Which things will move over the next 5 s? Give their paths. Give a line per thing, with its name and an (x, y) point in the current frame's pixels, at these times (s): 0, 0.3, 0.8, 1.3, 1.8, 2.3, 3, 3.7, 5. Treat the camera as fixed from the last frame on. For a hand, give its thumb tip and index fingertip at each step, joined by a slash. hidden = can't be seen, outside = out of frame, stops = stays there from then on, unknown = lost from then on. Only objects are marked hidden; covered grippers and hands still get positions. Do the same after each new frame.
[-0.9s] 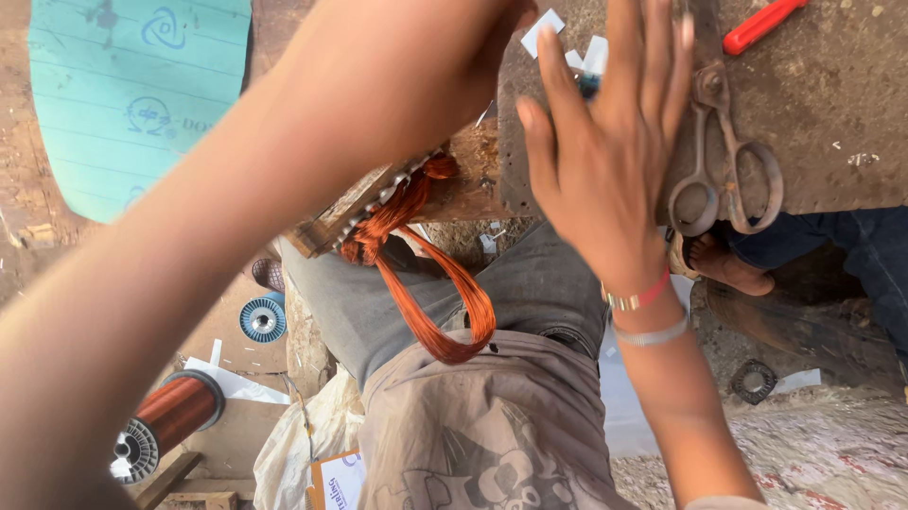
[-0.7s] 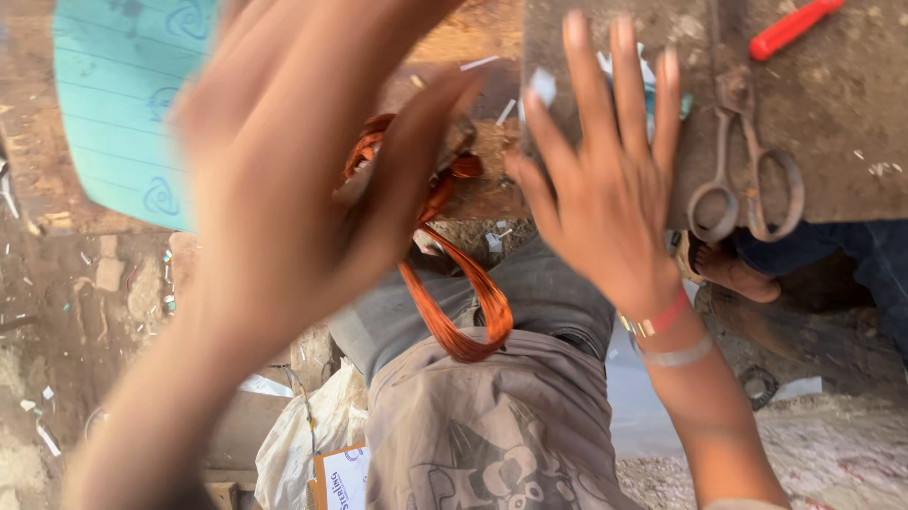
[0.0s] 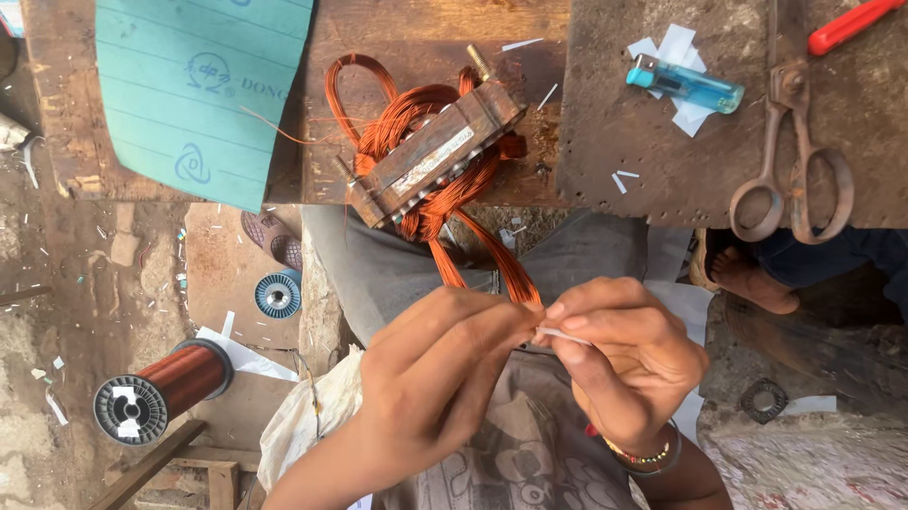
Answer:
motor stator with copper wire coils: (433, 153) (433, 153) (433, 153) (433, 153) (457, 147) (446, 139) (461, 143) (456, 142) (421, 111)
small white insulation paper piece: (562, 336) (538, 341) (512, 328) hidden hidden hidden hidden hidden hidden
left hand: (521, 337)/(530, 312) (526, 360)/(525, 332) (475, 332)/(493, 317) (286, 179)/(306, 153) (392, 125)/(438, 97) (447, 64)/(460, 42) (504, 72)/(480, 56) (506, 69)/(474, 61) unknown
right hand: (573, 334)/(578, 323) (553, 335)/(556, 320) (523, 322)/(528, 305) (485, 214)/(493, 205) (468, 203)/(484, 210) (452, 195)/(459, 196) (458, 195)/(460, 178) (456, 202)/(449, 188) (615, 307)/(569, 294)

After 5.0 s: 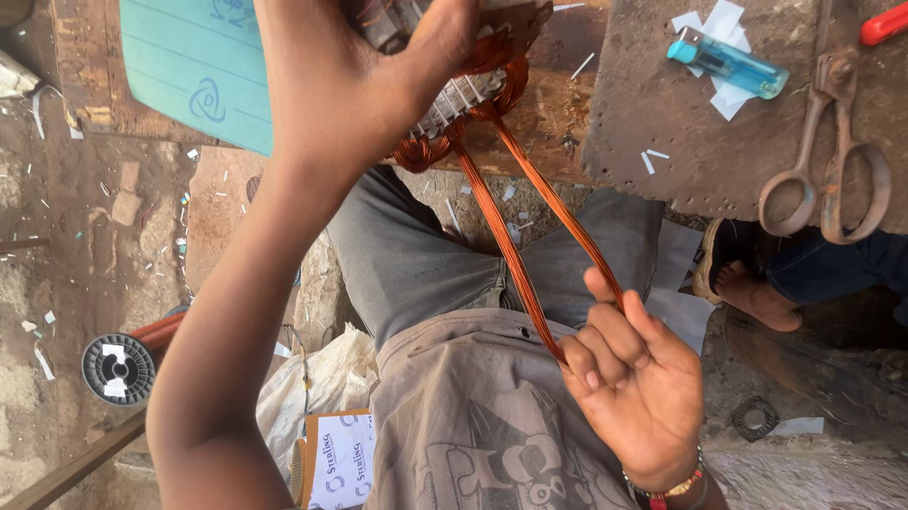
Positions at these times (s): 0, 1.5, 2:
motor stator with copper wire coils: (457, 71) (442, 102) (452, 111)
right hand: (637, 293)/(591, 275) (719, 289)/(660, 264) (757, 239)/(712, 221)

